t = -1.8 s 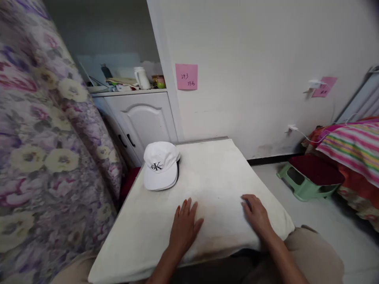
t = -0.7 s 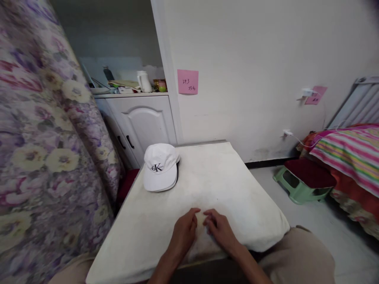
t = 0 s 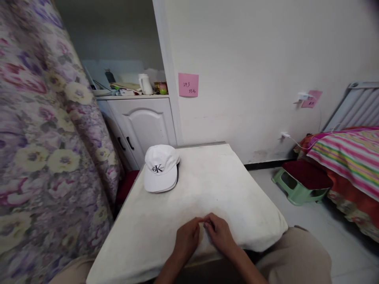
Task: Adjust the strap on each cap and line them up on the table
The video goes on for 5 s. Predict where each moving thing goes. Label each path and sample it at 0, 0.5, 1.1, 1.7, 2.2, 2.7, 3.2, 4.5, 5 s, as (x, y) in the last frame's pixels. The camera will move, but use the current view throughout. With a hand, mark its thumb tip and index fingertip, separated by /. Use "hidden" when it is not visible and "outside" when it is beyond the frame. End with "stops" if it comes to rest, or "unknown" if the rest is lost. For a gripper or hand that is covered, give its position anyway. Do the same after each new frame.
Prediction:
white CK logo cap: (161, 167) (161, 167) (161, 167) (161, 167) (161, 167) (161, 167) (161, 167) (162, 161) (184, 148)
left hand: (197, 226)/(205, 221) (187, 185)/(198, 203) (178, 162)/(190, 184) (176, 161)/(188, 182) (176, 162)/(187, 183) (186, 191)/(186, 198) (170, 196)/(170, 192) (156, 179)/(153, 175) (183, 171)/(177, 162)
right hand: (207, 224)/(204, 225) (213, 182)/(207, 203) (226, 158)/(217, 182) (227, 156)/(219, 180) (227, 158)/(218, 181) (212, 188)/(211, 198) (213, 208)/(213, 213) (213, 209)/(212, 213) (213, 204)/(211, 204)

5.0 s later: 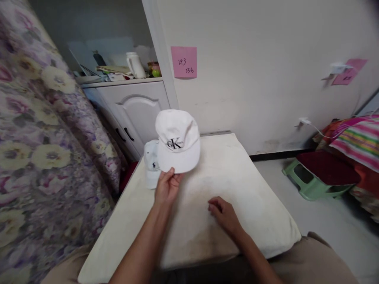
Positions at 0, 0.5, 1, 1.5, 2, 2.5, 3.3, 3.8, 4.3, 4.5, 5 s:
white CK logo cap: (178, 141) (215, 185) (214, 189) (205, 200) (206, 211) (204, 211) (215, 202) (202, 230) (210, 213) (211, 213) (210, 217)
left hand: (175, 169)/(168, 158) (205, 207)/(200, 193) (200, 207)/(196, 195) (188, 202)/(188, 195) (187, 204)/(187, 199) (185, 203)/(185, 193) (186, 184)/(185, 188) (177, 210)/(177, 211) (192, 206)/(192, 201) (194, 208)/(192, 208) (193, 207)/(198, 204)
right hand: (210, 206)/(209, 205) (225, 196)/(221, 189) (225, 200)/(221, 193) (221, 208)/(215, 200) (224, 206)/(217, 200) (223, 208)/(216, 201) (232, 194)/(235, 193) (221, 196)/(218, 194) (226, 186)/(224, 185) (228, 205)/(222, 199) (224, 223)/(225, 220)

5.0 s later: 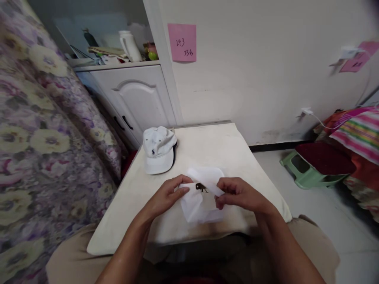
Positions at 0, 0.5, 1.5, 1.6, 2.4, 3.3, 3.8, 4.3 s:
left hand: (189, 189)/(193, 186) (197, 187)/(199, 188) (197, 185)/(197, 186) (193, 183)/(194, 184) (197, 189)/(198, 193) stops
right hand: (217, 202)/(219, 200) (223, 181)/(223, 182) (220, 176)/(215, 183) (223, 179)/(217, 185) (216, 187)/(216, 193) (207, 186)/(208, 193) (205, 187)/(206, 194) (204, 189)/(206, 197)

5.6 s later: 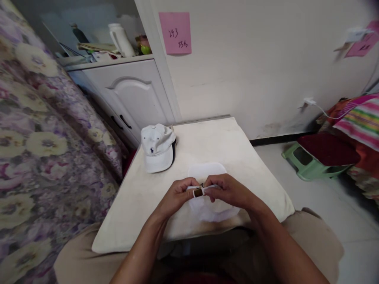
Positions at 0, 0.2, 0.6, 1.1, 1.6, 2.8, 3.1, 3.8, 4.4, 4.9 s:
white CK logo cap: (211, 196) (212, 195) (212, 196) (212, 197) (211, 198) (212, 197) (213, 197) (214, 195) (221, 211) (238, 221)
left hand: (200, 190)/(197, 194) (200, 190)/(196, 194) (201, 191)/(197, 195) (196, 185)/(199, 194) (202, 192)/(198, 197) (203, 189)/(200, 196) (203, 187)/(199, 197) (199, 188)/(198, 193) (204, 198)/(205, 199) (205, 177)/(208, 173)
right hand: (205, 191)/(209, 198) (209, 189)/(214, 196) (207, 190)/(211, 197) (208, 190)/(213, 197) (207, 191)/(211, 197) (204, 193)/(211, 194) (204, 192)/(212, 194) (215, 190)/(214, 187) (238, 181)/(232, 175) (253, 162)/(248, 159)

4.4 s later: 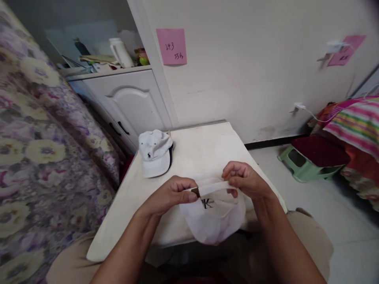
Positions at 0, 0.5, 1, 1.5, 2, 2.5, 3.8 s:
white CK logo cap: (213, 211) (229, 219) (212, 185) (209, 181) (208, 188) (208, 189) (201, 195)
left hand: (197, 198)/(199, 199) (197, 178)/(200, 174) (182, 160)/(194, 160) (184, 166)/(199, 163) (190, 165)/(201, 162) (188, 171)/(198, 166) (191, 181)/(193, 176)
right hand: (228, 181)/(224, 177) (242, 164)/(238, 162) (231, 159)/(227, 154) (230, 164)/(229, 153) (226, 163)/(224, 156) (228, 168)/(228, 163) (215, 227)/(217, 221)

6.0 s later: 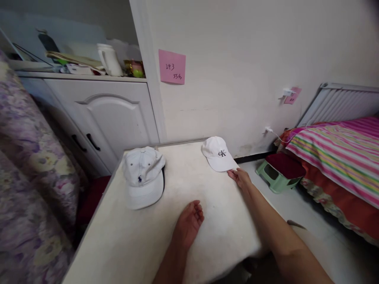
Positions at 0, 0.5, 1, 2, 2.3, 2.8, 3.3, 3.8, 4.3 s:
pale blue polo logo cap: (143, 177) (143, 177) (143, 177) (144, 169) (136, 153) (182, 181) (205, 199) (208, 224) (205, 222)
left hand: (195, 205)/(197, 203) (189, 211)/(191, 208) (141, 227)/(142, 215) (132, 191)/(131, 180) (130, 173)/(125, 161) (181, 210)/(175, 193) (199, 228)/(197, 215) (188, 213)/(191, 212) (188, 212)/(189, 206)
right hand: (235, 165)/(233, 165) (209, 196)/(209, 196) (202, 204)/(201, 204) (202, 203)/(200, 204) (202, 203)/(200, 203) (211, 190)/(202, 191) (221, 189)/(217, 187) (221, 196)/(211, 196) (227, 190)/(217, 193)

